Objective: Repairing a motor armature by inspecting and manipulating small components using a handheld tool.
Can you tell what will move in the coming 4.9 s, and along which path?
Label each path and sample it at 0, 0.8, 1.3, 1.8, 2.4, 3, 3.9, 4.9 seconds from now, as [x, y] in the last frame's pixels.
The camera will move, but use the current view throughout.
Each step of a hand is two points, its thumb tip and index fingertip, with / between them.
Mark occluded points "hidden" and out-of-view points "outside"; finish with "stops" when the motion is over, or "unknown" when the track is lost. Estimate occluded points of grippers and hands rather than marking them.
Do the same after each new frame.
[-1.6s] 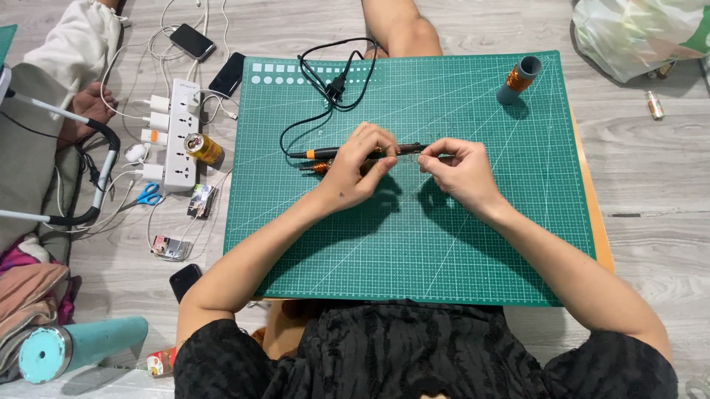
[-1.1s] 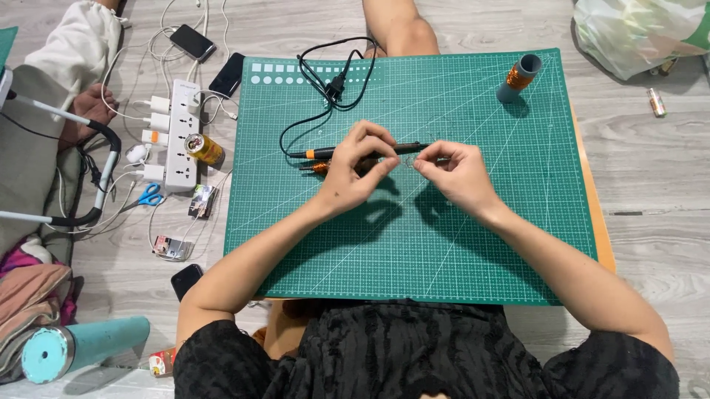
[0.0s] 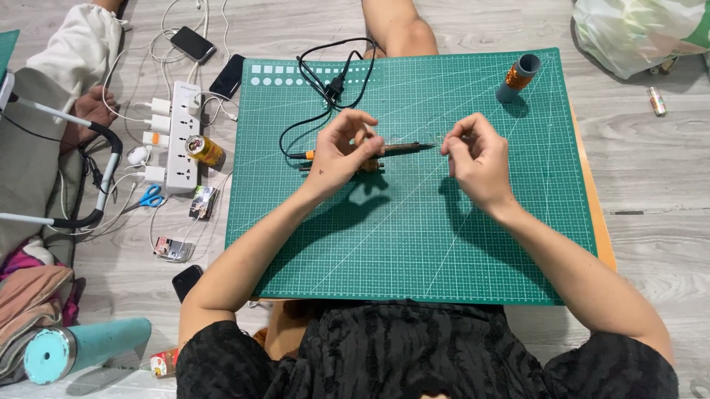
thin copper wire: [413, 142] [405, 166] [400, 137] [413, 149] [405, 163] [410, 157] stops
left hand: [383, 142]/[378, 123] [403, 168]/[402, 165] [363, 124]/[370, 136] [392, 152]/[389, 149] [396, 165]/[399, 161] [393, 151]/[399, 147] [402, 159]/[403, 159] [405, 165]/[403, 169]
right hand: [454, 139]/[448, 142] [406, 173]/[405, 164] [438, 143]/[429, 133] [439, 141]/[428, 139] [419, 162]/[417, 149] [427, 157]/[426, 162] [422, 159]/[420, 160] [431, 154]/[423, 151]

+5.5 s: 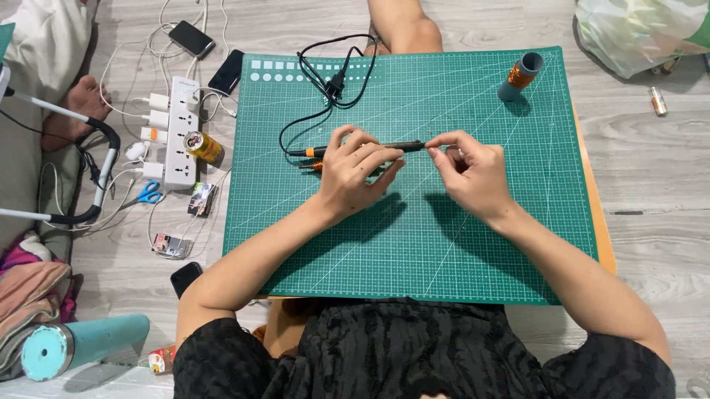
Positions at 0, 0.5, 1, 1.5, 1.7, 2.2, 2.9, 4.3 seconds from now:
thin copper wire: [416, 154] [416, 157] [408, 163] [413, 158] [412, 156] [401, 167] [419, 143] [421, 127]
left hand: [398, 153]/[403, 152] [403, 167]/[406, 159] [401, 165]/[405, 159] [401, 165]/[407, 157] [401, 165]/[403, 161] [394, 162]/[396, 166] [394, 151]/[393, 146] [374, 135]/[372, 135]
right hand: [434, 147]/[427, 146] [436, 145]/[428, 144] [411, 169]/[408, 154] [427, 158]/[420, 157] [426, 157]/[418, 156] [419, 169]/[404, 174] [451, 130]/[449, 125] [515, 109]/[542, 65]

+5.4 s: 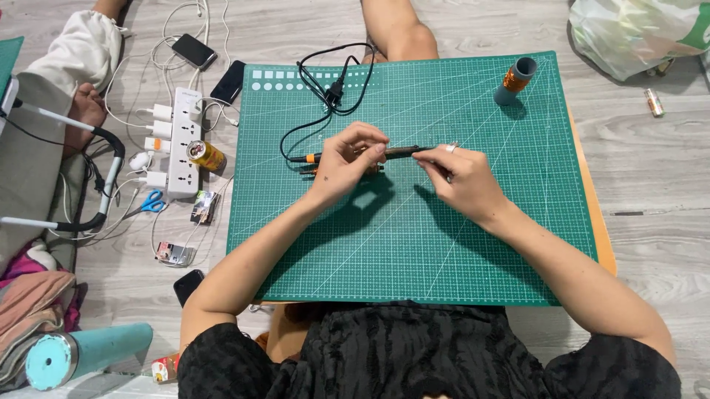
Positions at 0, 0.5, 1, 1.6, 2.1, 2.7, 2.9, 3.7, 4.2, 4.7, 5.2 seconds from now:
thin copper wire: [401, 149] hidden hidden hidden hidden hidden hidden hidden [421, 145] [421, 145] [415, 151]
left hand: [384, 144]/[388, 139] [450, 196]/[455, 192] [487, 194]/[509, 158] [535, 267]/[550, 238] [550, 285]/[567, 263] [545, 208]/[534, 150] [551, 271]/[555, 246] [392, 171]/[399, 148] [382, 165]/[394, 139] [390, 164]/[399, 128] [393, 153]/[394, 152]
right hand: [424, 159]/[416, 161] [417, 55]/[418, 43] outside outside outside outside outside [444, 76]/[423, 78] [471, 154]/[452, 143] [489, 133]/[501, 141] [434, 159]/[425, 140]

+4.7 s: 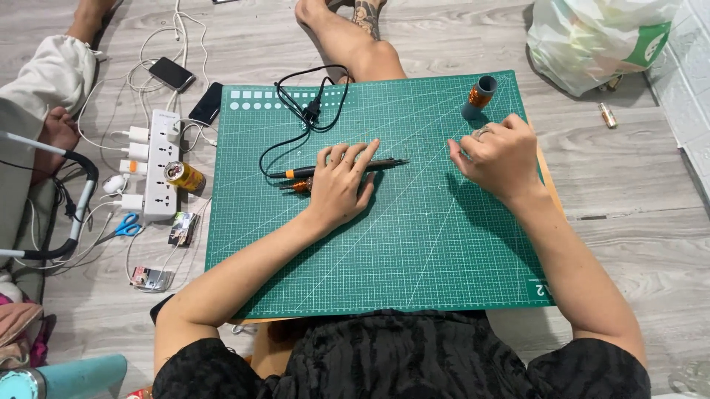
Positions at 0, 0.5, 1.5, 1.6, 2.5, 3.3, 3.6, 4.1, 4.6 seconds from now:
thin copper wire: [399, 153] [394, 158] [389, 158] [389, 159] [394, 156] [392, 153] [384, 159] [384, 168] [387, 166]
left hand: [371, 172]/[378, 138] [373, 161]/[374, 160] [382, 170]/[381, 153] [376, 169]/[377, 155] [369, 162]/[376, 148] [365, 160]/[371, 153] [364, 156]/[370, 148] [375, 169]/[380, 165] [372, 163]/[375, 156]
right hand: [462, 141]/[473, 148] [412, 165]/[403, 148] [407, 163]/[399, 160] [408, 162]/[400, 161] [422, 148]/[412, 152] [425, 146]/[416, 148] [402, 174]/[399, 165] [394, 167]/[393, 167] [401, 174]/[406, 126]

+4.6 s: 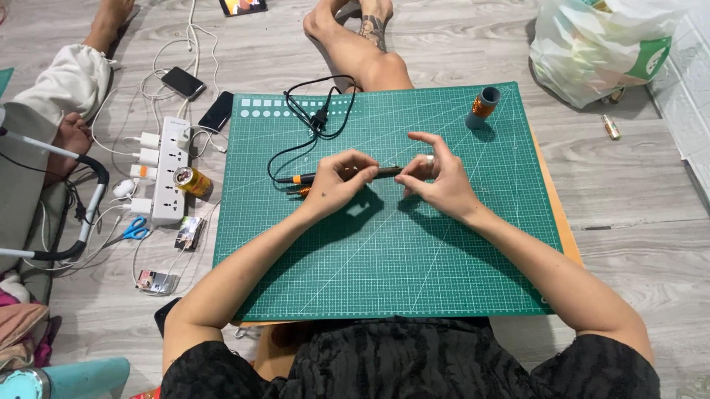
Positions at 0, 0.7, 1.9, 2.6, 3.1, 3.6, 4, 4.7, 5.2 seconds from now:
thin copper wire: [389, 173] [393, 171] [391, 166] [400, 176] [414, 146] [393, 173] [383, 182] [392, 181] [398, 184]
left hand: [376, 170]/[378, 163] [377, 174]/[377, 167] [374, 168]/[374, 156] [380, 169]/[379, 165] [370, 162]/[375, 154] [375, 174]/[380, 168] [377, 176]/[378, 165] [382, 186]/[390, 182] [387, 189]/[391, 195]
right hand: [403, 181]/[409, 135] [410, 165]/[410, 167] [418, 161]/[407, 164] [435, 174]/[415, 178] [466, 124]/[456, 123] [415, 163]/[403, 157] [387, 191]/[389, 191] [399, 179]/[397, 181] [407, 176]/[404, 176]

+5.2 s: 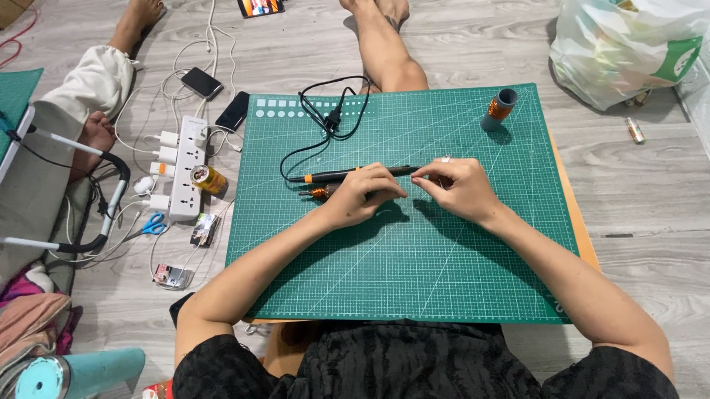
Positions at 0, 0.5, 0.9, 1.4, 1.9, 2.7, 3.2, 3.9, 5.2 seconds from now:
thin copper wire: [409, 185] [400, 176] [395, 167] [398, 167] [401, 164] [400, 167] stops
left hand: [397, 191]/[402, 196] [389, 174]/[389, 172] [380, 158]/[380, 153] [367, 148]/[367, 146] [376, 157]/[374, 153] [379, 162]/[385, 154] [383, 167]/[385, 148] [380, 164]/[383, 147] [387, 165]/[396, 158]
right hand: [418, 177]/[415, 178] [419, 177]/[413, 180] [409, 214]/[405, 172] [428, 242]/[423, 193] [430, 193]/[436, 189] [424, 174]/[416, 172] [428, 174]/[423, 173] [431, 172]/[423, 171] [424, 178]/[418, 179]

